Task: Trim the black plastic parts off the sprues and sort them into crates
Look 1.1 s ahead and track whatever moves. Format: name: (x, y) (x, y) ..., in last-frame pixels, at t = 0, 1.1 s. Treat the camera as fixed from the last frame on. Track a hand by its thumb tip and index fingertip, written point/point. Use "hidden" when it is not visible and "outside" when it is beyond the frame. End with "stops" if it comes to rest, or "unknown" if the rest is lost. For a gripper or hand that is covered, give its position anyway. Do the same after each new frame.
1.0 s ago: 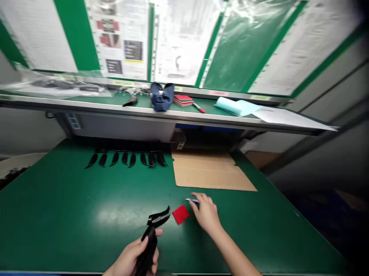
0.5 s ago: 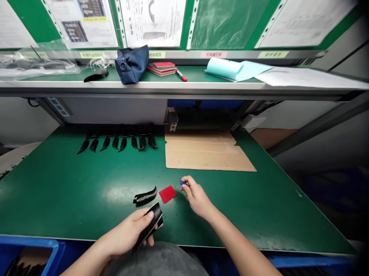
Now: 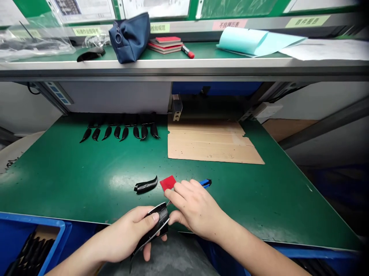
pair of long black plastic parts: (152, 227) (152, 204)
left hand: (160, 210)/(168, 229) (157, 190)/(157, 206)
right hand: (166, 224)/(167, 196) (168, 195)/(170, 204)

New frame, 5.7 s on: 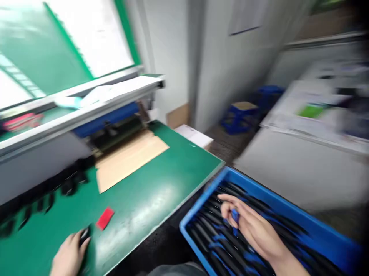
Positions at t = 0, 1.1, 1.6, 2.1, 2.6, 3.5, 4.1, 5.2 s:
blue utility knife: (235, 217) (71, 241) (68, 248) (2, 274) (20, 252) (7, 258) outside (50, 234)
pair of short black plastic parts: hidden (47, 253) (51, 247) outside outside outside outside outside
right hand: (229, 203)/(215, 195) (64, 242)/(69, 241) (59, 253)/(67, 244) outside/(4, 275) outside/(13, 272) outside outside outside/(31, 264)

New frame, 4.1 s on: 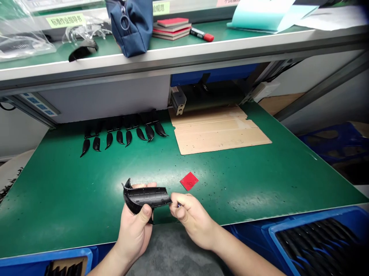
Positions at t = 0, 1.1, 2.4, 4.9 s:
blue utility knife: (181, 205) (195, 191) hidden (243, 183)
left hand: (147, 203)/(141, 185) (150, 201)/(142, 182) (46, 269)/(45, 229) (172, 136)/(170, 131)
right hand: (173, 214)/(176, 219) (160, 212)/(173, 207) unknown

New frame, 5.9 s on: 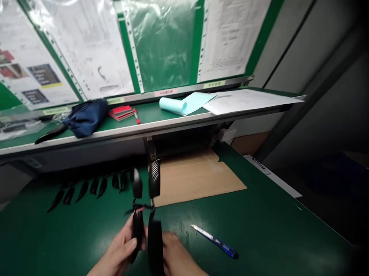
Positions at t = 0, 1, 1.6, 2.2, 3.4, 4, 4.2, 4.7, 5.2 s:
red square pad: hidden outside outside (154, 226) hidden (140, 253) stops
black plastic sprue: (143, 207) outside outside outside outside (104, 267) (111, 236) (66, 262) outside
pair of long black plastic parts: (147, 239) outside outside outside outside outside (117, 264) (105, 274) outside
pair of short black plastic parts: (147, 181) (124, 237) (131, 230) (138, 236) (143, 259) (166, 204) (120, 206) (97, 224) (117, 254)
left hand: (141, 229)/(145, 209) outside (115, 273)/outside (120, 264)/outside outside/(126, 239) (104, 252)/(94, 266) (103, 243)/(98, 259) (63, 259)/outside outside

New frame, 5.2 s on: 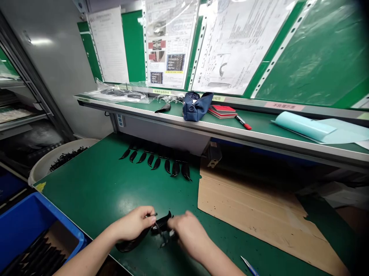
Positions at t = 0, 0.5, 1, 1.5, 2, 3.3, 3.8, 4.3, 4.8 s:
blue utility knife: (251, 268) (251, 268) outside outside outside outside outside outside outside
black plastic sprue: (157, 225) (160, 214) (113, 177) hidden hidden hidden hidden hidden hidden
pair of long black plastic parts: (144, 235) (173, 241) (171, 220) (173, 240) (190, 268) outside outside outside outside
pair of short black plastic parts: (164, 223) (171, 219) (161, 223) stops
left hand: (158, 216)/(152, 222) (169, 215)/(167, 217) (122, 175)/(126, 177) (178, 231)/(183, 233) (195, 252)/(204, 250) outside (206, 268)/(205, 275) (203, 264)/(203, 268) (207, 274)/outside
right hand: (178, 236)/(175, 235) (176, 251)/(165, 227) (164, 221)/(166, 210) (177, 236)/(175, 217) (258, 271)/(258, 272) outside outside outside outside

